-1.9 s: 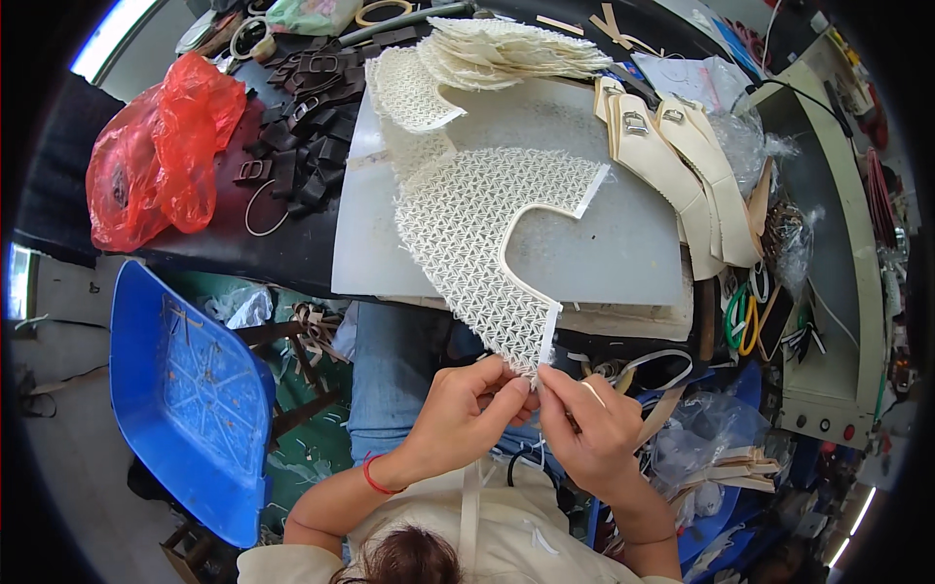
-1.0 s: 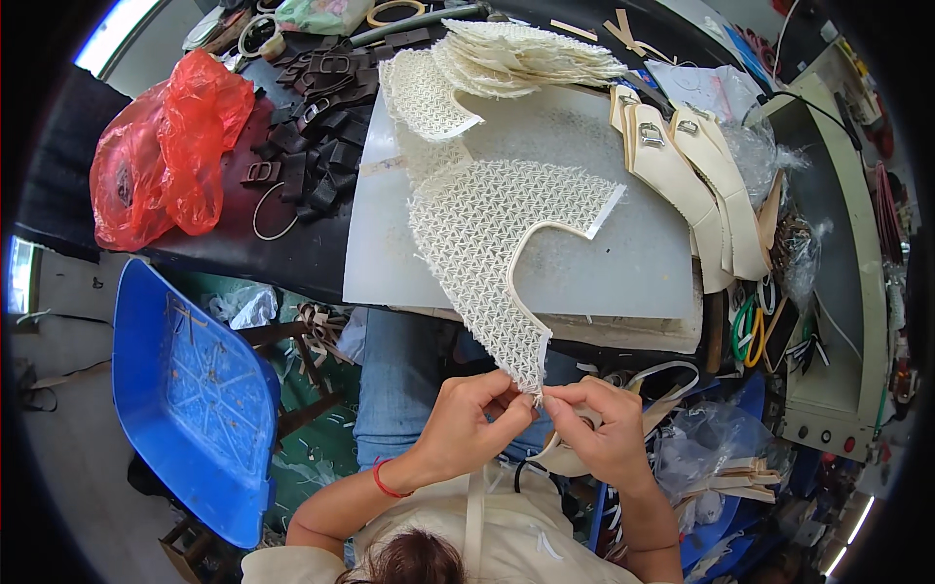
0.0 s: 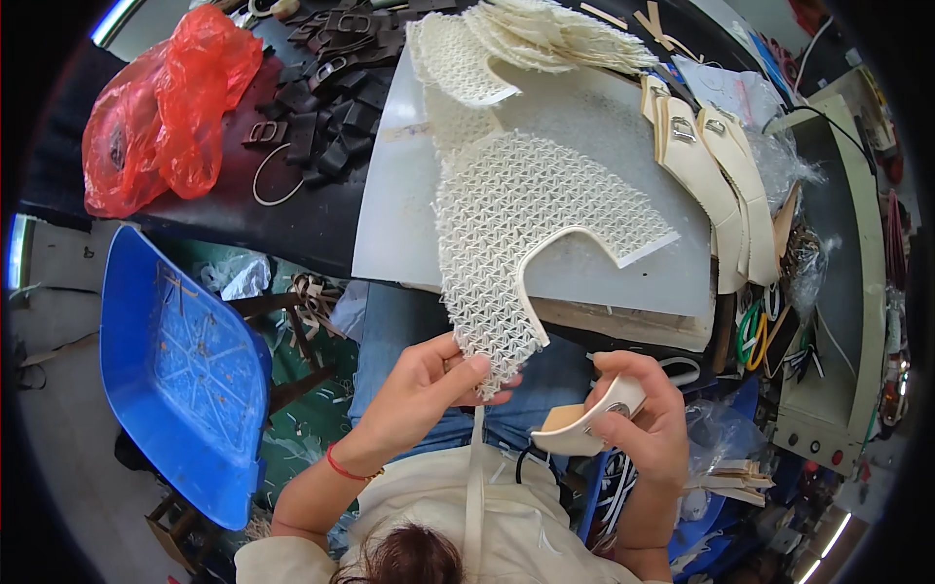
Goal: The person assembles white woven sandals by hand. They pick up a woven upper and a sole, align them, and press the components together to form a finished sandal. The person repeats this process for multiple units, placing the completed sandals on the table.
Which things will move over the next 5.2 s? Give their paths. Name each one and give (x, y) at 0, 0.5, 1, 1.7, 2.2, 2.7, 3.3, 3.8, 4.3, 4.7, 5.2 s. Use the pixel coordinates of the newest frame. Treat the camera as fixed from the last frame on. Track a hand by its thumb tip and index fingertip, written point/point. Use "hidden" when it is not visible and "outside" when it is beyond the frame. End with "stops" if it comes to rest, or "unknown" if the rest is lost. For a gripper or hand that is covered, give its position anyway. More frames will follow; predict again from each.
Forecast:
white woven sandal upper: (514, 207) (513, 211) (516, 202) (500, 220) (507, 228) (489, 188) (665, 186) (516, 229) (519, 241) (525, 299) (534, 295)
cream buckled heel strap: (581, 426) (535, 405) (534, 393) (547, 388) (541, 403) (540, 381) (746, 290) (712, 281) (734, 329) stops
left hand: (486, 360)/(505, 340) (492, 360)/(514, 345) (498, 381)/(513, 341) (510, 389)/(525, 363) (511, 400)/(516, 364) (512, 334)/(520, 318) (729, 430)/(742, 391) (616, 150)/(625, 114) (589, 128)/(576, 118) (519, 147)/(513, 163) (518, 168)/(515, 173)
right hand: (596, 418)/(603, 360) (541, 378)/(551, 332) (537, 358)/(552, 320) (530, 380)/(580, 322) (546, 376)/(542, 363) (562, 459)/(575, 437) (829, 442)/(854, 405) (771, 275)/(755, 271) (681, 236)/(702, 201) (552, 175)/(551, 151) (555, 179)/(559, 150)

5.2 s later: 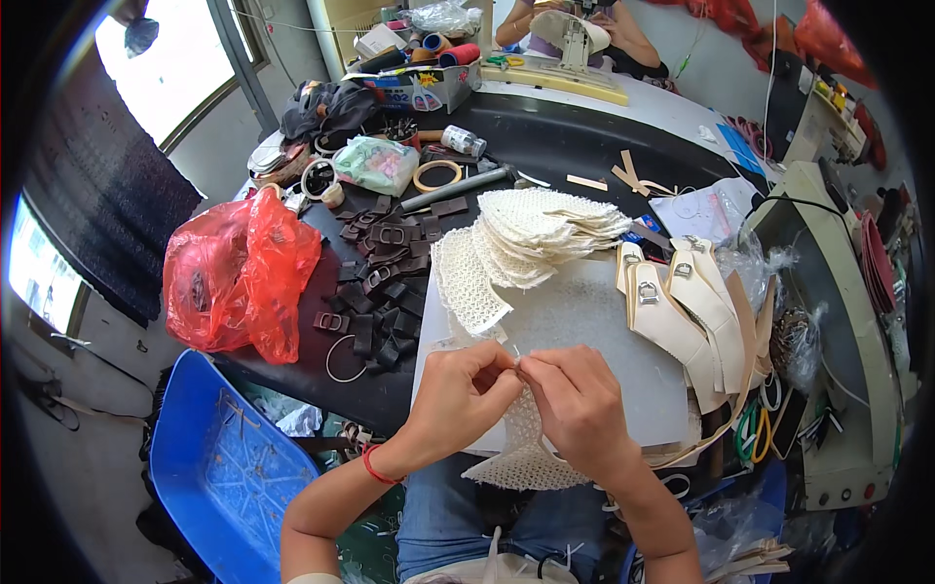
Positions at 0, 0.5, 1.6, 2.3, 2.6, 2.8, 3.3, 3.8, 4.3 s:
white woven sandal upper: (523, 453) (520, 451) (515, 373) (562, 410) (514, 409) (514, 408) (510, 392) (534, 416) (553, 349)
cream buckled heel strap: (709, 438) (709, 438) (734, 406) (539, 476) (479, 477) (500, 475) (511, 457) (555, 470) (639, 552)
left hand: (510, 373)/(510, 375) (515, 366)/(515, 372) (708, 432)/(720, 404) (578, 515)/(592, 514) (548, 531)/(566, 527) (545, 526)/(562, 514) (535, 524)/(553, 506) (529, 387)/(516, 357) (526, 338)/(529, 348)
right hand: (534, 377)/(532, 362) (537, 371)/(538, 356) (740, 417)/(734, 406) (631, 500)/(621, 499) (567, 468)/(561, 471) (564, 444)/(557, 448) (534, 436)/(533, 452) (594, 471)/(592, 445) (688, 517)/(690, 505)

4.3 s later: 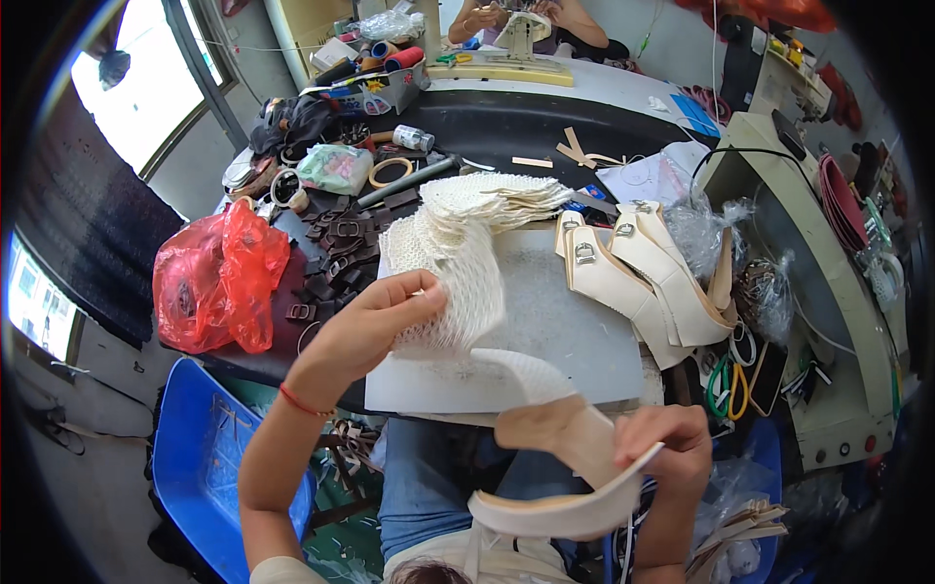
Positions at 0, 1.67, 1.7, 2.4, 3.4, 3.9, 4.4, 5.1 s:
white woven sandal upper: (460, 299) (473, 387) (473, 387) (474, 402) (495, 391) (494, 403) (545, 341) (514, 376)
cream buckled heel strap: (577, 504) (525, 460) (525, 460) (532, 468) (512, 484) (508, 492) (504, 466) (483, 492)
left hand: (442, 295)/(450, 307) (485, 410)/(517, 423) (485, 410)/(517, 424) (504, 449)/(515, 433) (485, 485)/(477, 457) (476, 487)/(474, 469) (426, 491)/(418, 454) (468, 480)/(475, 452)
right hand: (633, 467)/(630, 452) (551, 443)/(579, 415) (550, 441)/(580, 413) (554, 436)/(559, 417) (522, 458)/(541, 457) (514, 480)/(518, 467) (519, 466)/(517, 438) (524, 496)/(532, 476)

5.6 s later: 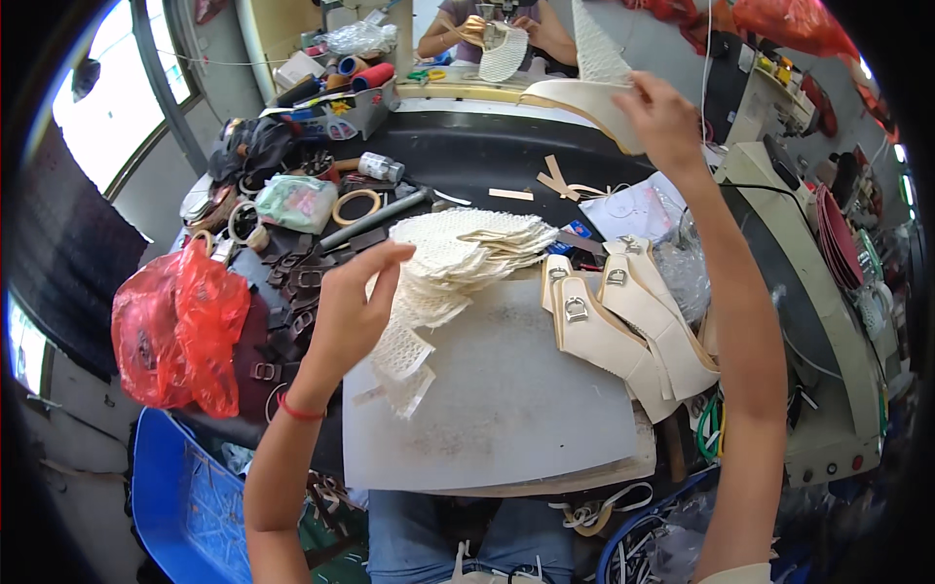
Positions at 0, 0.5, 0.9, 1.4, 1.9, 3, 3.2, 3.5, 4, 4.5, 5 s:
white woven sandal upper: (596, 47) (562, 92) stops
cream buckled heel strap: (606, 109) (566, 153) stops
white woven sandal upper: (446, 234) (458, 228) (434, 211) (371, 285) (318, 351) (459, 583) (460, 582) (465, 576) (469, 575) (508, 530) (491, 510)
left hand: (389, 272)/(402, 246) (421, 272)/(454, 248) (429, 201)/(427, 192) (400, 269)/(397, 254) (320, 323)/(320, 312) (487, 514)/(481, 515) (483, 514)/(480, 512) (483, 508)/(484, 504) (478, 510)/(478, 507) (435, 500)/(392, 467) (415, 484)/(415, 466)
right hand: (612, 101)/(622, 90) (617, 336)/(616, 322) (613, 414)/(611, 403) (508, 359)/(505, 329) (465, 308)/(460, 301) (506, 513)/(499, 502) (498, 510)/(497, 503) (500, 502)/(498, 494) (513, 494)/(514, 486) (548, 486)/(546, 465) (450, 461)/(443, 427)

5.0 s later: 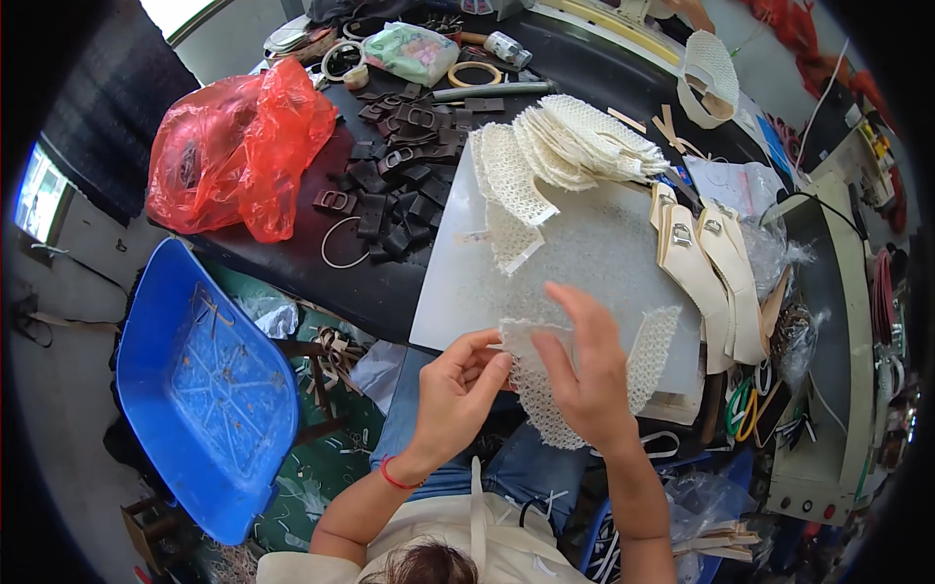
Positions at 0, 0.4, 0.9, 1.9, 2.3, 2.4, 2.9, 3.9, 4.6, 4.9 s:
white woven sandal upper: (562, 412) (540, 393) (521, 422) (596, 258) stops
cream buckled heel strap: (736, 274) (736, 274) (736, 274) (737, 279) (777, 307) (727, 356) (561, 474) (567, 479) (572, 453) (567, 458)
left hand: (503, 356)/(504, 338) (492, 349)/(500, 348) (513, 367)/(511, 364) (653, 371)/(678, 374) (669, 439)/(690, 396) (684, 401)/(690, 375) (573, 440)/(588, 448) (563, 463)/(567, 483) (548, 484)/(567, 438) (544, 456)/(548, 441)
right hand: (556, 340)/(570, 296) (517, 353)/(512, 334) (530, 370)/(527, 348) (737, 299)/(752, 279) (762, 338)/(801, 312) (714, 405)/(765, 376) (591, 466)/(595, 441) (538, 506)/(531, 510) (571, 467)/(575, 457) (561, 488)/(558, 487)

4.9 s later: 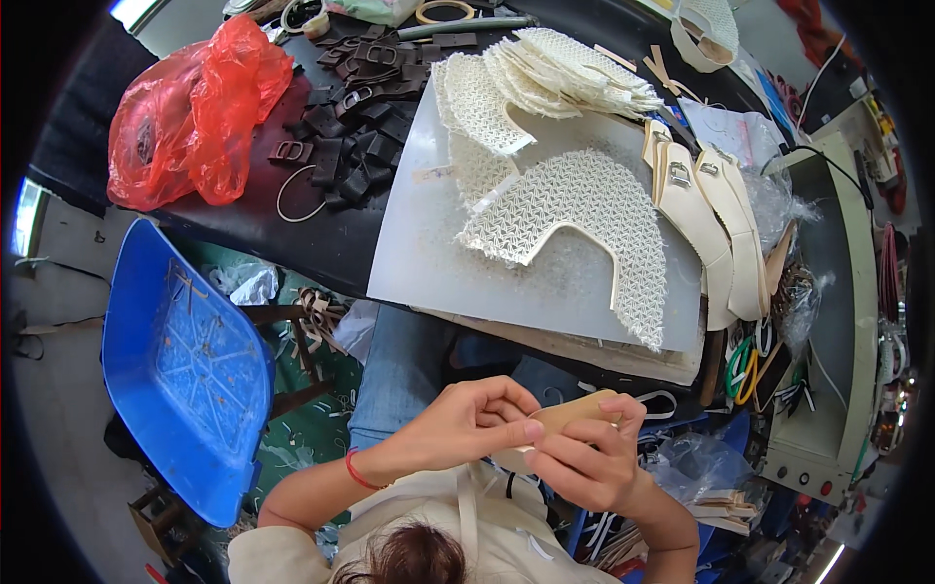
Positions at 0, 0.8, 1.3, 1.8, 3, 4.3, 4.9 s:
white woven sandal upper: (581, 191) (581, 191) (581, 199) (575, 260) (551, 276) (570, 271) (583, 216)
cream buckled heel strap: (552, 423) (548, 449) (572, 429) (611, 449) (592, 442) (822, 392) (600, 406)
left hand: (525, 422)/(531, 404) (509, 464)/(526, 438) (484, 245)/(468, 214) (553, 400)/(565, 377) (551, 434)/(557, 383) (684, 457)/(700, 414) (591, 432)/(608, 441)
right hand: (545, 459)/(541, 459) (572, 462)/(584, 377) (605, 430)/(606, 386) (614, 443)/(629, 413) (595, 415)/(595, 388) (765, 463)/(765, 415) (641, 330)/(607, 344)

